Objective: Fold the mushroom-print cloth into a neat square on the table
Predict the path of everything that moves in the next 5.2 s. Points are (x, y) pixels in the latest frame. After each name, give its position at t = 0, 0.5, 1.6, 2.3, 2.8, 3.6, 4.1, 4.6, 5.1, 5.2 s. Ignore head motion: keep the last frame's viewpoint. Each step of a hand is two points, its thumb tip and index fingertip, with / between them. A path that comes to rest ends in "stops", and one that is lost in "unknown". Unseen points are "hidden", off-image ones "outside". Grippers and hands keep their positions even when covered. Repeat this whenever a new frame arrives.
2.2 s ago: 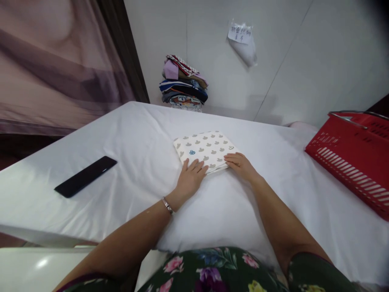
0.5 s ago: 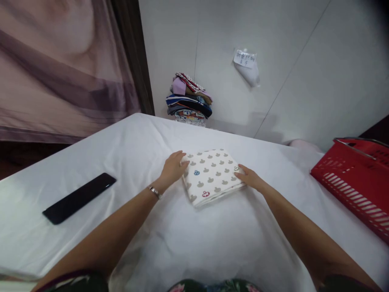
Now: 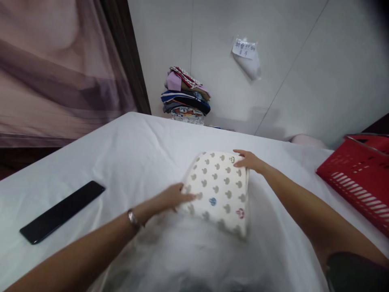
cream mushroom-print cloth: (218, 191) (223, 200) (228, 201) (226, 201) (222, 201) (222, 203) (222, 203) (225, 202) (222, 195) (222, 197)
left hand: (196, 197)/(193, 194) (186, 176)/(186, 176) (196, 180)/(195, 182) (194, 179)/(192, 177) (195, 173)/(183, 181) (195, 174)/(188, 185) (195, 177)/(190, 181) stops
right hand: (233, 165)/(232, 152) (222, 171)/(218, 162) (218, 166)/(216, 165) (216, 161)/(217, 153) (220, 157)/(218, 154) (222, 156)/(220, 154) (217, 163)/(215, 155) (209, 184)/(207, 170) (202, 225)/(200, 199) (204, 227)/(201, 200)

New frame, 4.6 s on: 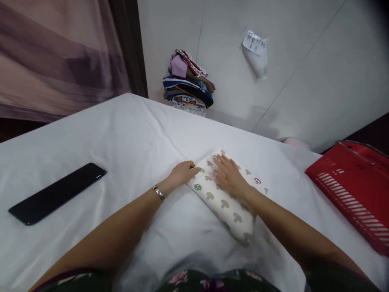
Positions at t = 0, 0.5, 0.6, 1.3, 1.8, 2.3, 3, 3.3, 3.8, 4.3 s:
cream mushroom-print cloth: (229, 192) (226, 185) (226, 187) (226, 186) (222, 186) (220, 183) stops
left hand: (200, 168)/(195, 173) (200, 169)/(195, 172) (200, 168)/(195, 172) (202, 167)/(195, 165) (222, 183)/(219, 171) stops
right hand: (214, 174)/(212, 161) (208, 212)/(205, 188) (208, 214)/(206, 189) (212, 218)/(210, 195) (261, 200)/(257, 192) (263, 186)/(262, 187) (264, 185)/(263, 178) (261, 185)/(263, 178) (261, 186)/(261, 179) (261, 184)/(263, 174)

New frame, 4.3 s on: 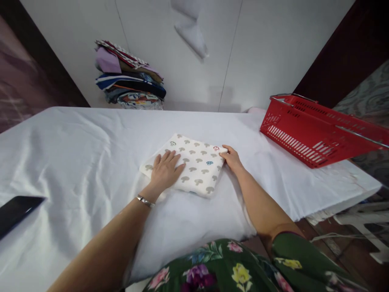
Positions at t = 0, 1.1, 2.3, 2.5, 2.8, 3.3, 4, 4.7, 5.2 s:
left hand: (182, 165)/(180, 156) (182, 165)/(180, 157) (182, 165)/(180, 157) (182, 165)/(181, 157) (182, 165)/(180, 157) (161, 158)/(157, 159) (158, 158)/(152, 157) (155, 153)/(155, 160) (172, 145)/(168, 149)
right hand: (221, 153)/(222, 145) (208, 189)/(211, 171) (207, 195)/(209, 176) (212, 186)/(210, 173) (189, 202)/(189, 177) (192, 203)/(190, 180) (193, 204)/(188, 182) (182, 189)/(182, 172) unknown

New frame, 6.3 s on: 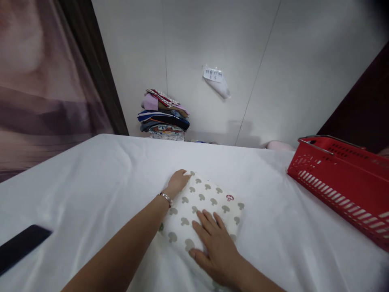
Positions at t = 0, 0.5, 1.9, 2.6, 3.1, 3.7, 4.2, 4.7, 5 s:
cream mushroom-print cloth: (199, 217) (201, 219) (199, 222) (192, 191) (193, 193) (195, 198) (192, 202) stops
left hand: (190, 176)/(189, 175) (198, 179)/(196, 169) (181, 188)/(176, 190) (170, 184)/(164, 187) (169, 202)/(162, 195) (180, 208)/(174, 192) (171, 195)/(168, 187) (171, 177)/(170, 185) (171, 180)/(166, 178)
right hand: (192, 253)/(192, 225) (192, 254)/(191, 225) (232, 198)/(236, 190) (216, 174)/(225, 169) (222, 216)/(229, 196) (218, 196)/(220, 181) (203, 196)/(205, 182) (192, 196)/(195, 183) (192, 196)/(195, 184)

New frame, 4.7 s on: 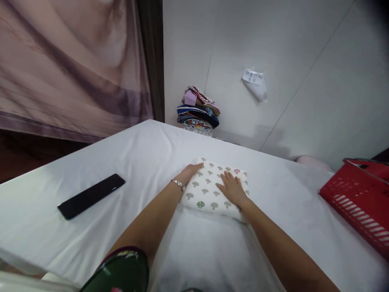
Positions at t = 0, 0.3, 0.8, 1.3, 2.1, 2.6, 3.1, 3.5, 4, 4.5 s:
left hand: (203, 164)/(199, 171) (202, 167)/(197, 164) (211, 170)/(208, 160) (211, 173)/(208, 164) (211, 173)/(207, 164) (211, 173)/(207, 164) (212, 172)/(208, 164) (201, 182)/(198, 174) (197, 189)/(191, 182) (198, 188)/(191, 180)
right hand: (218, 185)/(221, 175) (218, 185)/(220, 175) (221, 182)/(221, 173) (241, 172)/(241, 170) (239, 174)/(240, 176) (239, 173)/(238, 172) (239, 176)/(242, 171) (244, 210)/(248, 197) (244, 219)/(245, 201) (239, 214)/(229, 196)

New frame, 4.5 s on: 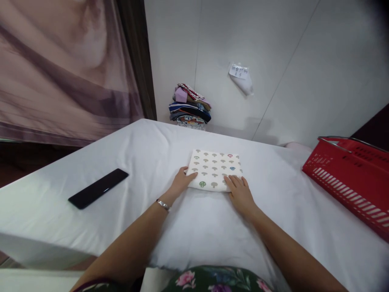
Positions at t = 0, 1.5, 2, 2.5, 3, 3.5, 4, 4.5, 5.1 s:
cream mushroom-print cloth: (215, 170) (230, 181) (230, 181) (230, 180) (230, 180) (230, 180) (230, 180) (231, 179) (227, 183)
left hand: (196, 173)/(189, 168) (198, 168)/(200, 161) (197, 165)/(201, 164) (199, 165)/(200, 165) (201, 162)/(203, 163) (202, 163)/(202, 165) (200, 162)/(199, 164) (206, 166)/(209, 164) (203, 164)/(202, 163)
right hand: (234, 191)/(224, 178) (209, 196)/(209, 183) (210, 197)/(208, 186) (210, 198)/(208, 187) (210, 198)/(207, 187) (210, 198)/(208, 187) (209, 199)/(206, 187) (207, 200)/(205, 187) (220, 161)/(215, 158)

